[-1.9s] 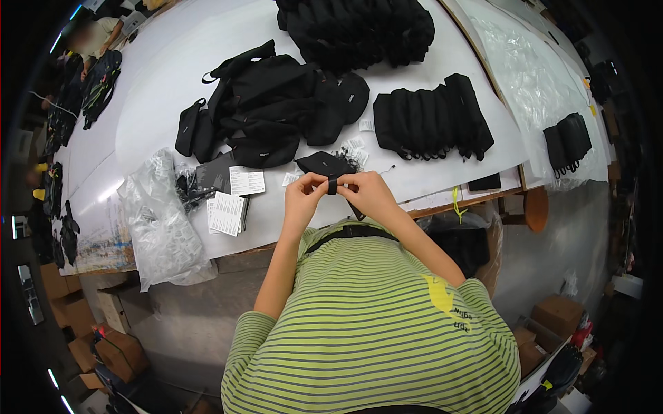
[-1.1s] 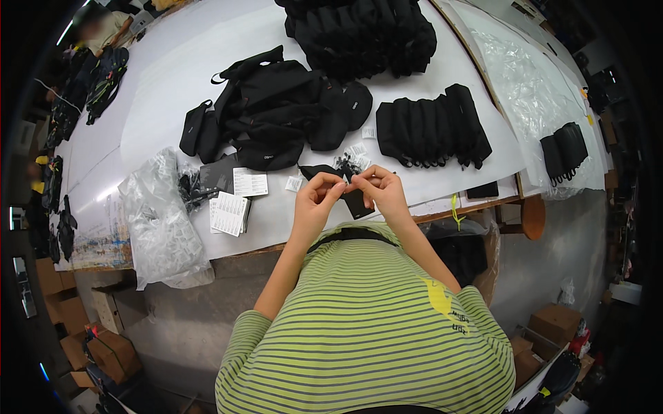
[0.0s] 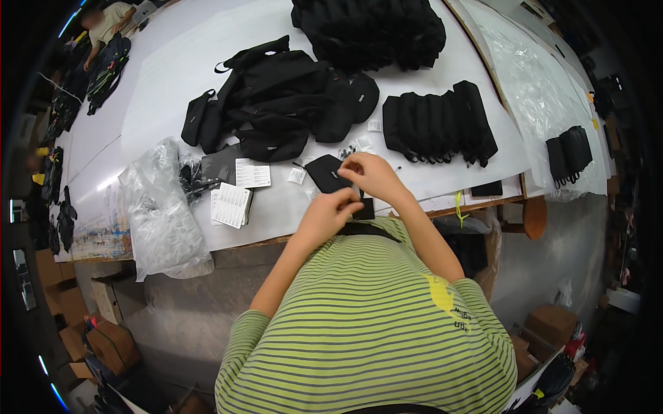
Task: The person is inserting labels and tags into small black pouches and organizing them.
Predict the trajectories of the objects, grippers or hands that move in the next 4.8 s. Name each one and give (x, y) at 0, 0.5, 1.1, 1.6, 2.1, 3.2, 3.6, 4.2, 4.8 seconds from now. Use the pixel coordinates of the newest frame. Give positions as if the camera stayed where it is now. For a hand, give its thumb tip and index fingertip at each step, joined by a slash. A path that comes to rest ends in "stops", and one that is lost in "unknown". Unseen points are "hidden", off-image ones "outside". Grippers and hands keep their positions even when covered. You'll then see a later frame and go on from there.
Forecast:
black zippered pouch: (328, 174) (332, 165) (329, 176) (331, 186) (334, 195) (314, 225) (326, 230) stops
black hang tag with string: (365, 208) (368, 206) (364, 211) hidden hidden (425, 182) (394, 157) (367, 130) (398, 124)
left hand: (358, 205)/(352, 202) (345, 191)/(343, 184) (325, 199)/(326, 189) (324, 208)/(327, 197) (319, 217)/(328, 207) (300, 229)/(291, 223) (315, 248)/(304, 238) (322, 246)/(309, 235) unknown
right hand: (338, 177)/(346, 175) (347, 181)/(351, 170) (369, 183)/(368, 176) (373, 204)/(371, 198) (374, 212)/(375, 205) (420, 192)/(422, 170) (403, 140)/(389, 147) (376, 123)/(371, 145) (406, 117)/(396, 121)

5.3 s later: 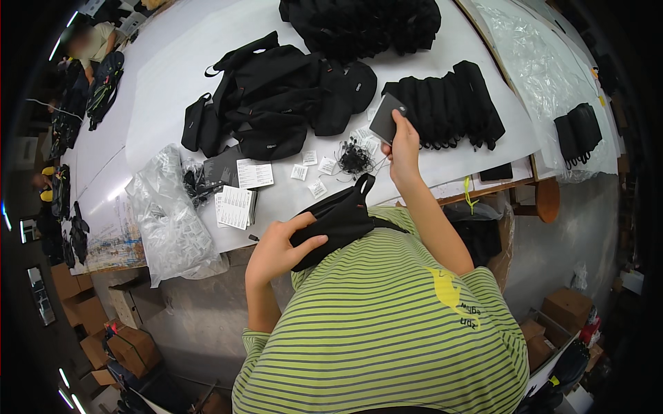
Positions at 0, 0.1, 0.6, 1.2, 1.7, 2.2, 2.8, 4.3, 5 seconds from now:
black zippered pouch: (333, 224) (333, 223) (340, 199) (362, 188) (349, 172) (347, 180) (332, 211) (310, 194) (349, 188)
left hand: (324, 240)/(311, 233) (324, 239)/(312, 232) (336, 211)/(331, 200) (301, 177)/(297, 167) (337, 180)/(339, 168) unknown
right hand: (395, 110)/(385, 126) (398, 107)/(388, 120) (345, 199)/(351, 191) (379, 198)/(382, 179) (370, 189)/(371, 179) (373, 199)/(373, 188) (361, 221)/(359, 212) (352, 216)/(347, 198) (378, 157)/(380, 134)

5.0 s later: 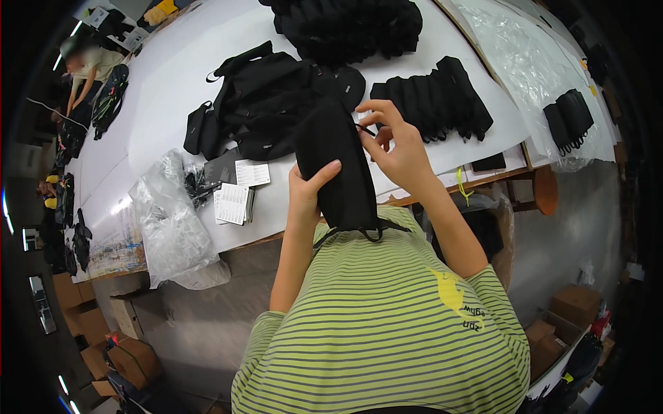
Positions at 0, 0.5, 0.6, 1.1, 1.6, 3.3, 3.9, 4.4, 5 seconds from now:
black zippered pouch: (338, 169) (336, 178) (325, 170) (310, 170) (336, 160) (496, 107) (449, 97) (460, 101) (454, 111)
left hand: (336, 162)/(333, 153) (333, 163)/(335, 156) (316, 155)/(326, 148) (295, 156)/(308, 153) (318, 157)/(327, 151) (463, 109)/(470, 99) (423, 114)/(428, 106) (454, 112)/(456, 99) (368, 128)/(347, 125)
right hand: (362, 137)/(363, 116) (355, 144)/(358, 137) (350, 162)/(352, 156) (351, 205)/(351, 200) (365, 204)/(351, 174) (510, 119)/(502, 117) (454, 104)/(460, 101) (461, 111)/(469, 105) (486, 125)/(488, 137)

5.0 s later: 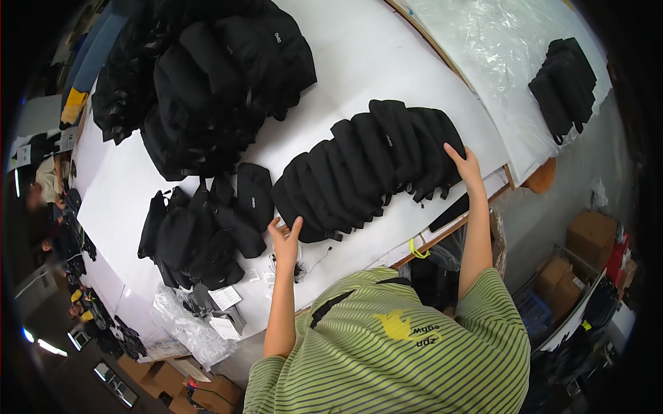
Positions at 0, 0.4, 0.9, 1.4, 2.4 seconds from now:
black zippered pouch: (397, 143) (370, 136) (349, 113) hidden hidden
bunch of black pouches: (365, 169) (353, 160) (310, 152) (119, 81) (127, 155)
left hand: (296, 219)/(278, 216) (336, 188)/(304, 176) (288, 187)/(265, 173) (138, 126)/(121, 132) (361, 302)/(371, 282)
right hand: (446, 145)/(453, 147) (394, 149)/(406, 127) (384, 131)/(392, 108) (209, 29)/(238, 3) (357, 207)/(358, 186)

